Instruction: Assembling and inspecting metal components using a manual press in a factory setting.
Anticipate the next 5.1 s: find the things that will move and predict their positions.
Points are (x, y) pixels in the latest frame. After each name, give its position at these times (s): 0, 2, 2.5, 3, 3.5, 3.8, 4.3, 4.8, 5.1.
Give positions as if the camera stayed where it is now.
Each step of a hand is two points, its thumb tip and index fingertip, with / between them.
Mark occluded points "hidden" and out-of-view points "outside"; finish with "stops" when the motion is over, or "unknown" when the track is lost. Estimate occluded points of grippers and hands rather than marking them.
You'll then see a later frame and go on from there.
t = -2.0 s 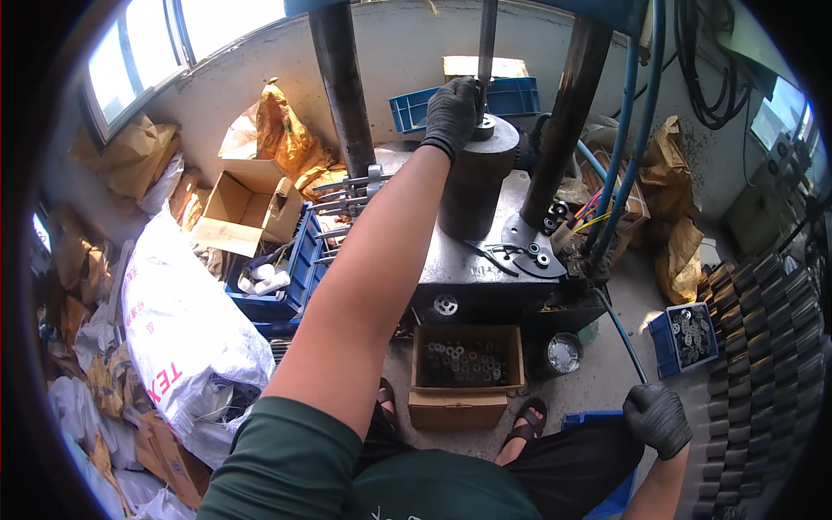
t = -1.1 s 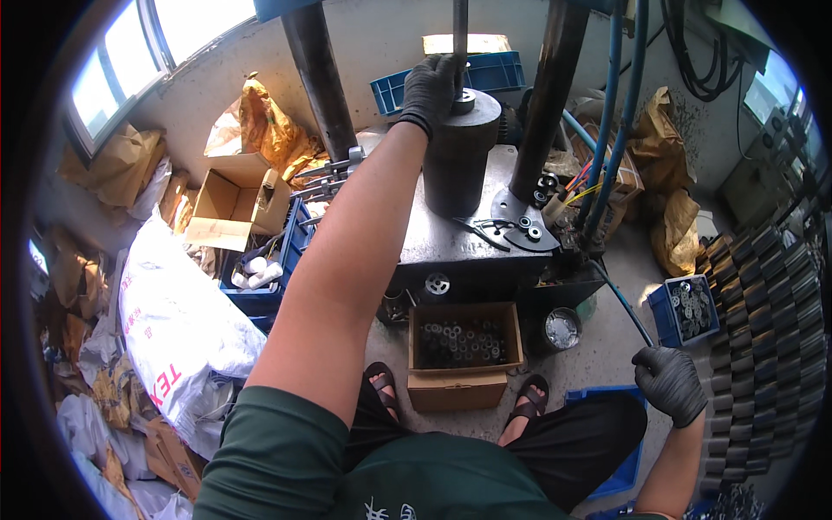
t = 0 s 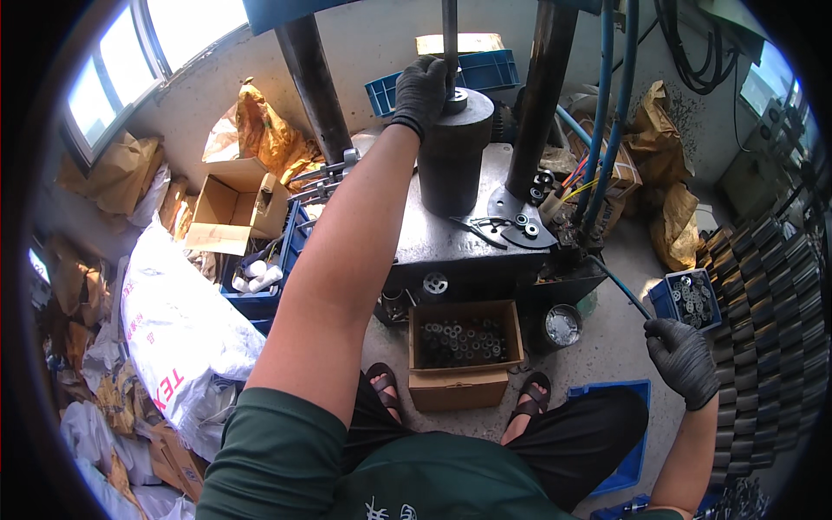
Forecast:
press lever with ball knob: (624, 289) (644, 287) stops
dark steel pressing tube: (450, 34) (371, 95) stops
left hand: (443, 63)/(450, 71) (452, 345)/(460, 331) (444, 361)/(474, 341) (458, 372)/(463, 355) (454, 372)/(469, 356) (415, 314)/(425, 304) (363, 279)/(362, 261) (362, 274)/(360, 254) (398, 275)/(396, 249)
right hand: (652, 343)/(650, 331) (570, 334)/(560, 322) (476, 336)/(469, 316) (475, 340)/(467, 325) (482, 342)/(470, 332) (493, 319)/(495, 305) (450, 313)/(450, 301) (449, 299)/(448, 293) (489, 279)/(488, 267)

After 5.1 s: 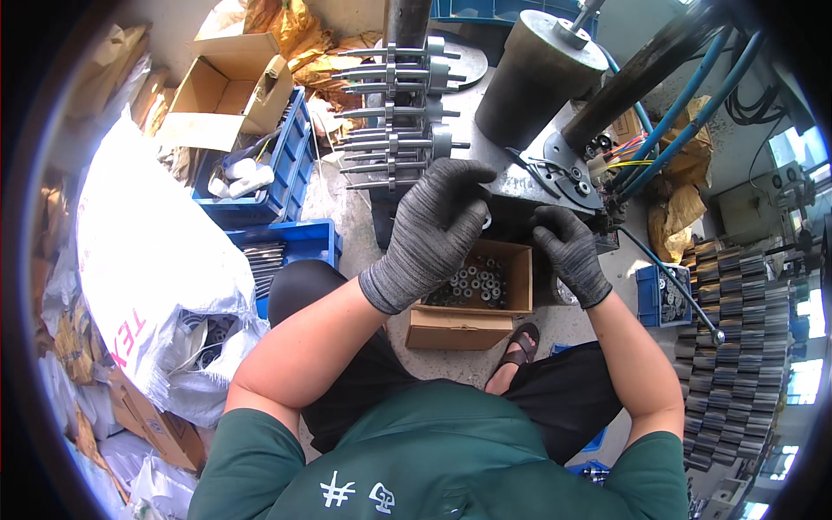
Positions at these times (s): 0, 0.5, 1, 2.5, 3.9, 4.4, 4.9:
dark steel pressing tube: (589, 10) (589, 10) (589, 10) (504, 183) stops
metal shaft with round rotor: (571, 35) (571, 35) (571, 35) (507, 268) (398, 112) hidden hidden
left hand: (481, 206)/(489, 174) (530, 263)/(542, 243) (494, 265)/(503, 246) (511, 206)/(516, 224) (364, 108)/(372, 107) (357, 101)/(355, 78) (364, 74)/(368, 60)
right hand: (542, 227)/(542, 214) (575, 195)/(585, 193) (578, 176)/(586, 169) (613, 215)/(615, 201) (596, 232)/(596, 220) (593, 235)/(590, 223) (597, 238)/(594, 228)

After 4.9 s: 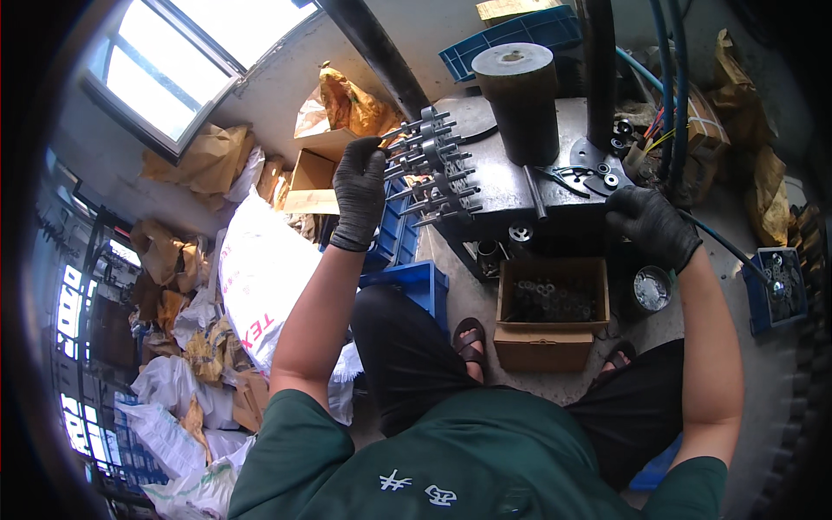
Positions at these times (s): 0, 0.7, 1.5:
left hand: (380, 152)/(381, 142) (444, 219)/(434, 198) (410, 316)/(408, 314)
right hand: (614, 218)/(614, 210) (629, 207)/(630, 194) (636, 197)/(641, 191)

